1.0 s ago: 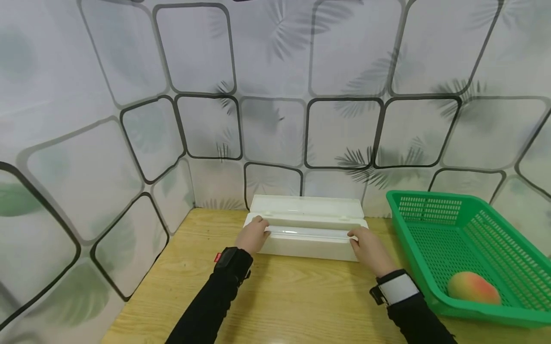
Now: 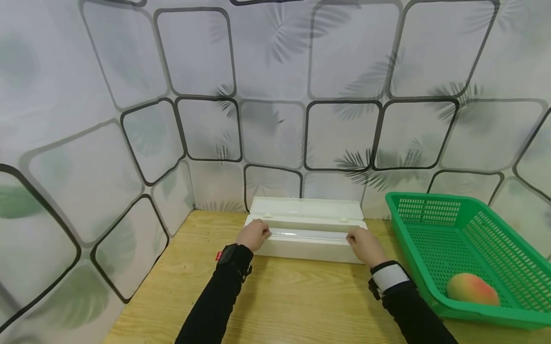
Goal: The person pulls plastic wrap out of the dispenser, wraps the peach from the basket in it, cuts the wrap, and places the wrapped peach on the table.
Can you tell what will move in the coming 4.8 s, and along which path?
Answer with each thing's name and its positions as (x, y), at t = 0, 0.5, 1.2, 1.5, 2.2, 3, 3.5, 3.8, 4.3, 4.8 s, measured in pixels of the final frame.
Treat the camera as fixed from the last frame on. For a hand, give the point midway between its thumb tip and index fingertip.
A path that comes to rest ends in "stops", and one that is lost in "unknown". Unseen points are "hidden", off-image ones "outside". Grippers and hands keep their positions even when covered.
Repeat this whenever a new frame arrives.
clear plastic wrap: (308, 233) (307, 232) (308, 231) (309, 230) (310, 226) (311, 220) (310, 216) (311, 214) (311, 210) (310, 206)
left hand: (270, 235) (270, 228) (270, 225) (268, 225) (265, 220) (263, 207) (263, 198) (263, 194) (262, 187) (258, 178)
right hand: (347, 240) (347, 233) (350, 233) (355, 232) (360, 224) (362, 209) (363, 201) (365, 195) (368, 186) (369, 178)

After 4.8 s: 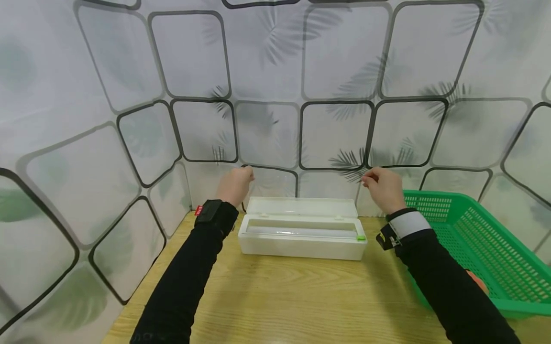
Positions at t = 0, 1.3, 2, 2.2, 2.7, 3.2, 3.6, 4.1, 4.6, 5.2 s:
clear plastic wrap: (306, 204) (304, 197) (305, 190) (305, 189) (307, 192) (306, 206) (307, 229) (303, 252) (300, 269) (303, 286)
left hand: (255, 178) (247, 160) (240, 149) (239, 146) (232, 151) (225, 192) (217, 234) (211, 264) (212, 285) (227, 334)
right hand: (362, 176) (368, 153) (372, 138) (374, 134) (383, 137) (398, 174) (406, 224) (399, 279) (384, 326) outside

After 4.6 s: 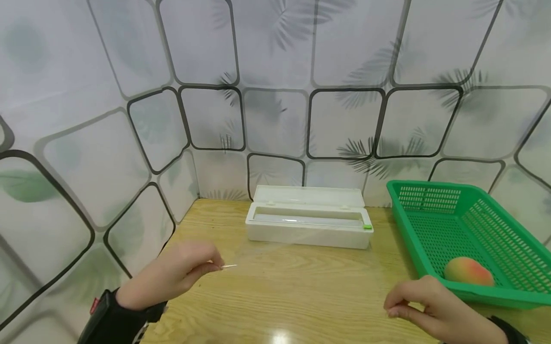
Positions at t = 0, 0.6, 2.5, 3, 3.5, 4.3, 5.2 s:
clear plastic wrap: (308, 256) (310, 273) (310, 283) stops
left hand: (223, 270) (237, 316) outside outside outside outside (259, 290)
right hand: (390, 313) (393, 338) unknown

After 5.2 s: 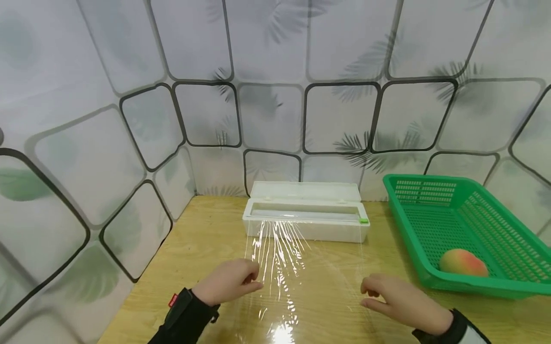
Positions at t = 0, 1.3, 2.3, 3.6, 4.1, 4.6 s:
left hand: (257, 285) (270, 255) (272, 258) (272, 260) stops
right hand: (360, 300) (369, 271) (434, 228) unknown

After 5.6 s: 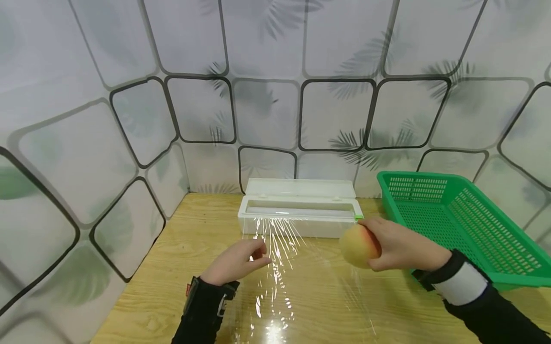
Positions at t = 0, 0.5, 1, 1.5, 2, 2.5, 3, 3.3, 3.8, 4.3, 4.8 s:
yellow-red peach: (361, 246) (313, 289) (303, 299) stops
left hand: (269, 259) (268, 258) (268, 258) (267, 259) (268, 259) (272, 275) (250, 333) (250, 340) (248, 335) (243, 311) (248, 303)
right hand: (362, 243) (314, 283) (304, 295) (301, 294) (303, 292) (335, 308) (352, 337) outside outside (363, 321) (366, 315)

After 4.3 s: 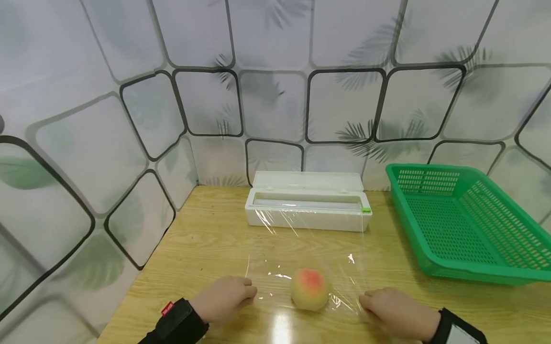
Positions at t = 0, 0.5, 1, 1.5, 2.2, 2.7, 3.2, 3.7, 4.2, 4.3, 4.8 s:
clear plastic wrap: (307, 263) (307, 261) (307, 261) (308, 262) (308, 258) (308, 252) (307, 248) stops
yellow-red peach: (309, 290) (309, 290) (309, 290) (311, 290) (312, 281) (309, 270) (307, 265) stops
left hand: (250, 301) (255, 293) (277, 290) (310, 296) (310, 277) (310, 258) (309, 252) (284, 260) (276, 247) (287, 248) (307, 259)
right hand: (369, 313) (372, 307) (370, 311) (368, 314) (372, 301) (340, 274) (315, 267) (316, 258) stops

